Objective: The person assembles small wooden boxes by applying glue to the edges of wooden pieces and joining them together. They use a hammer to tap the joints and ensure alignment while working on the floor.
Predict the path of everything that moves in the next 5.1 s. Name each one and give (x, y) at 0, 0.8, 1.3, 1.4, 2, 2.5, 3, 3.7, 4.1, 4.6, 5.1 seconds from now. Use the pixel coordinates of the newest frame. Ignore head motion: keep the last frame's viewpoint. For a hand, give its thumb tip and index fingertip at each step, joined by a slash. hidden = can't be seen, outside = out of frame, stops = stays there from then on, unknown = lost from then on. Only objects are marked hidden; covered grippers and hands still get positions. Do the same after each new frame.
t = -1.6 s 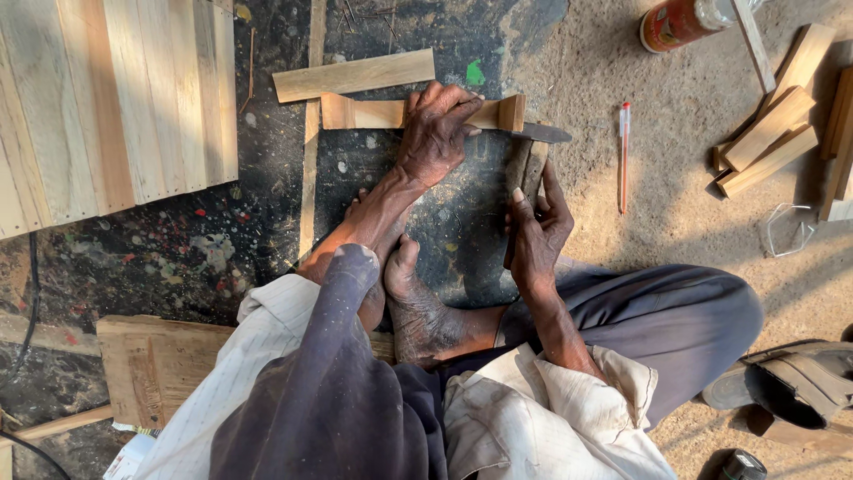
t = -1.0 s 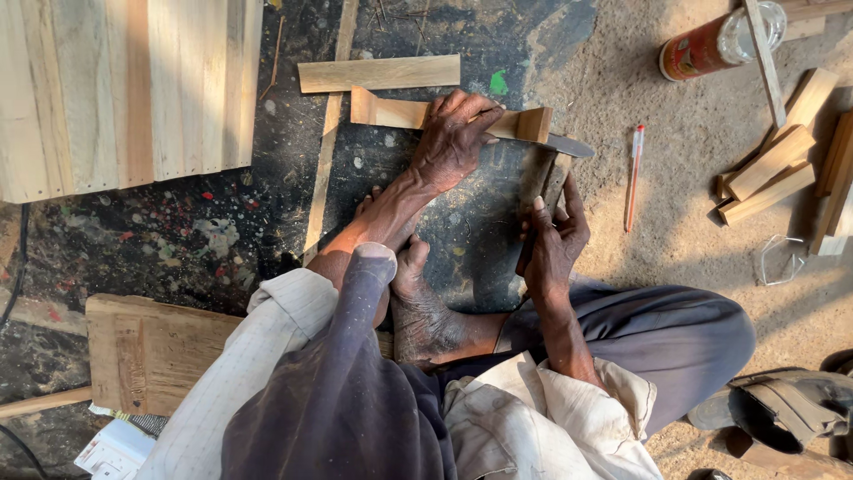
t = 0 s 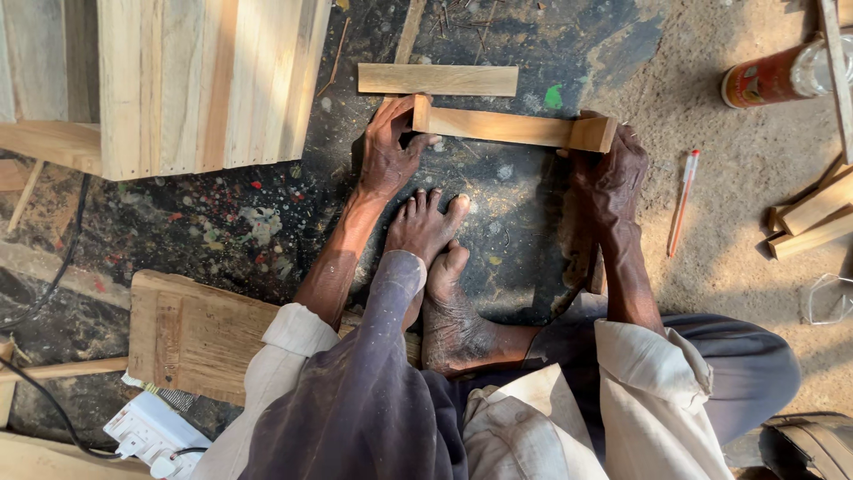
left hand: (442, 134)/(423, 100) (439, 137)/(427, 112) (439, 140)/(425, 111) (439, 139)/(425, 112) (446, 150)/(428, 120) (467, 192)/(439, 133) (471, 278)/(470, 225) (443, 303)/(444, 249) (435, 297)/(444, 238) (468, 337)/(530, 280) (446, 325)/(518, 266)
right hand: (573, 138)/(584, 116) (565, 145)/(589, 131) (563, 142)/(586, 132) (567, 146)/(587, 131) (632, 235)/(659, 183) (676, 234)/(698, 194) (692, 236)/(708, 198) (702, 291)/(724, 254) (695, 300)/(720, 275) (697, 293)/(729, 272) (706, 288)/(732, 267)

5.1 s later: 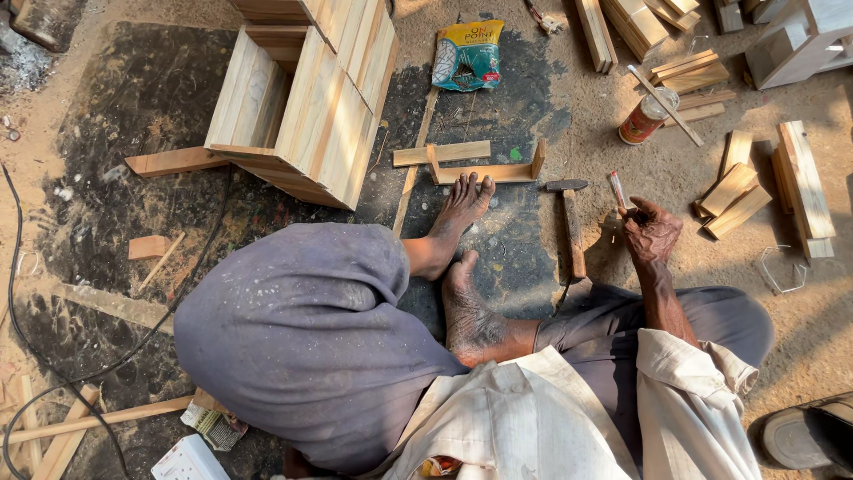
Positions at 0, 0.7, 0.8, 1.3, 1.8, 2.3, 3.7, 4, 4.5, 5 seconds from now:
flat wooden slat: (441, 153) (449, 148) (449, 149) (398, 159) (471, 190) (461, 185) (467, 188) (466, 185) (469, 185) (516, 209)
left hand: (456, 262)/(489, 184) (418, 150)/(425, 129) (418, 150)/(426, 129) (378, 180)/(382, 158) (423, 190)/(437, 176) (426, 217)/(433, 204) (422, 200)/(426, 195) (421, 202)/(423, 194) (426, 209)/(428, 197) (476, 251)/(475, 229)
right hand: (621, 202)/(629, 185) (597, 177)/(596, 162) (589, 170)/(590, 156) (596, 162)/(601, 149) (599, 160)/(601, 149) (580, 164)/(585, 147) (570, 216)/(573, 195) (562, 217)/(572, 197) (551, 203)/(559, 180) (525, 204)/(521, 200)

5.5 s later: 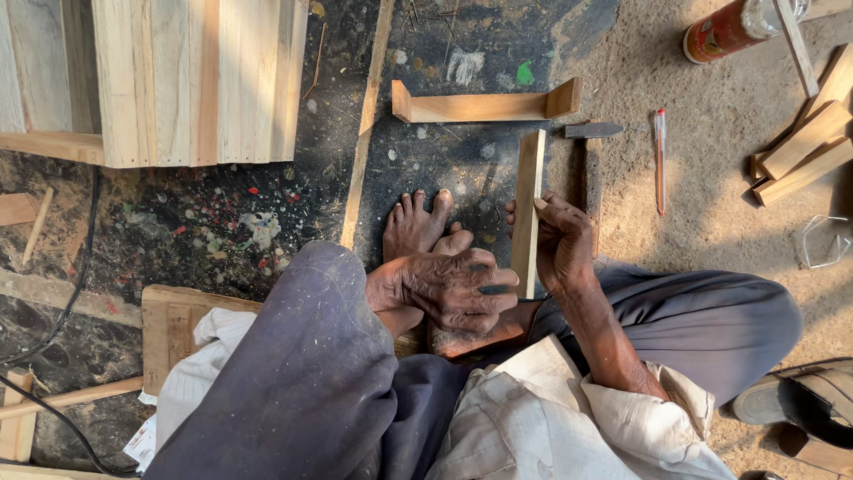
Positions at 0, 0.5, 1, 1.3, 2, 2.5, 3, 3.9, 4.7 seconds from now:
flat wooden slat: (528, 213) (492, 205) (487, 156) (465, 147) (454, 146) stops
hammer with wooden handle: (592, 181) (592, 181) (592, 181) (592, 181) (615, 184) (597, 195) (564, 187) (550, 187) (563, 182)
left hand: (467, 241)/(442, 196) (473, 224)/(478, 214) (437, 186)/(433, 178) (433, 181)/(441, 174) (520, 145)/(524, 140) (515, 148)/(522, 131) (510, 157)/(519, 133) (506, 160)/(518, 132) (504, 161)/(517, 133)
right hand: (540, 202)/(523, 193) (504, 228)/(498, 184) (558, 202)/(578, 167) (614, 224)/(652, 199) (590, 219)/(609, 199) (574, 222)/(621, 188) (550, 218)/(581, 182) (549, 220)/(567, 181) (558, 219)/(576, 183)

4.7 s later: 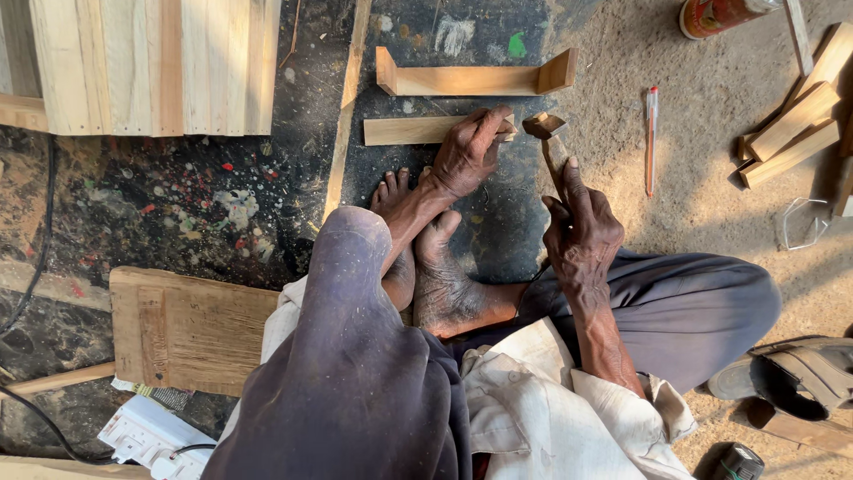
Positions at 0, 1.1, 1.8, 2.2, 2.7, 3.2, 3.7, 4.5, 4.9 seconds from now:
hammer with wooden handle: (556, 160) (540, 166) (540, 179) (484, 181) (483, 183) (478, 189) (468, 191) (463, 187) (459, 187)
left hand: (494, 138)/(508, 108) (501, 137)/(503, 104) (438, 134)/(441, 121) outside outside outside (323, 75)/(327, 65) (370, 114)/(370, 109) (371, 115)/(369, 109)
right hand: (548, 199)/(569, 161) (541, 201)/(555, 162) (534, 216)/(562, 174) (505, 225)/(505, 170) (499, 221)/(505, 172) (494, 220)/(502, 171) stops

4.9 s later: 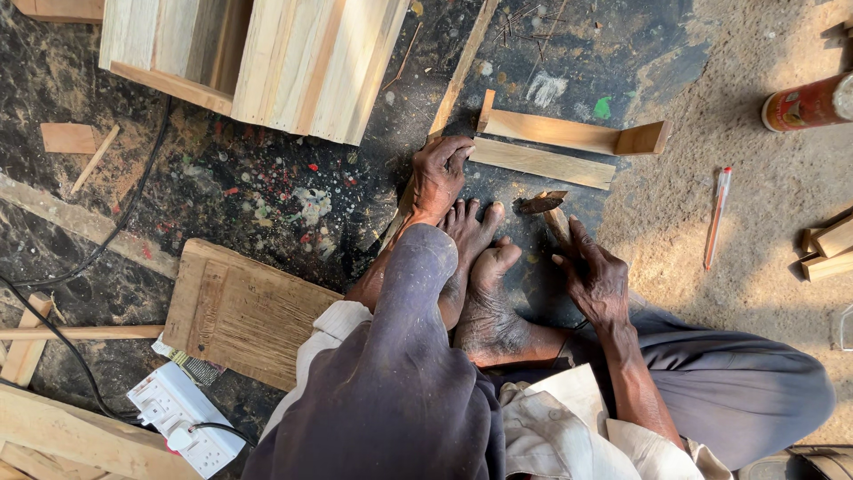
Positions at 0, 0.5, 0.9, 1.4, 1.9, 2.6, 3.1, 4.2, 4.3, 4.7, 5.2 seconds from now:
hammer with wooden handle: (557, 227) (558, 227) (558, 228) (557, 226) (510, 173) (494, 175) (497, 173) (674, 291) stops
left hand: (468, 147)/(468, 141) (467, 146)/(467, 141) (468, 147)/(467, 142) (468, 149)/(467, 142) (463, 153)/(461, 142) (459, 152)/(458, 140) (460, 158)/(460, 142) (490, 162)/(477, 138) (488, 159)/(474, 136) stops
right hand: (557, 259)/(575, 217) (556, 258)/(575, 218) (556, 258)/(574, 217) (555, 259)/(574, 218) (510, 211)/(523, 174) (502, 213)/(506, 174) (505, 212)/(508, 174) outside outside outside outside

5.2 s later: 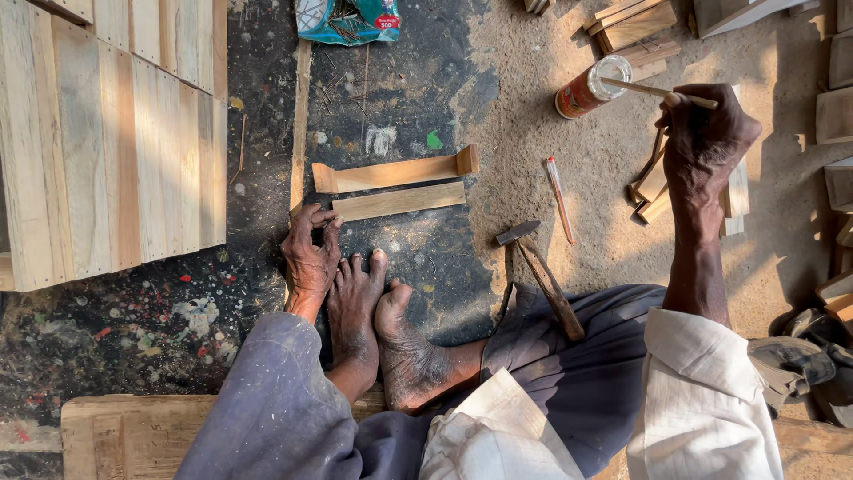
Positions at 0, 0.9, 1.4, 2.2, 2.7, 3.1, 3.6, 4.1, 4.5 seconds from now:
thin wooden glue stick: (658, 92) (643, 82) (683, 84) (712, 106) (698, 121) (429, 179) (400, 173) (396, 173) (399, 185)
left hand: (337, 218)/(318, 204) (336, 217)/(318, 203) (337, 215)/(317, 201) (335, 216)/(316, 202) (335, 220)/(309, 204) (335, 209)/(286, 163) (319, 197)/(297, 167) stops
right hand: (673, 96)/(677, 97) (634, 75)/(642, 80) (711, 83)/(706, 85) (769, 103)/(753, 122) (752, 138)/(718, 153) (466, 188)/(456, 182) (423, 178)/(418, 176) (418, 180)/(413, 179) (422, 187)/(418, 186)

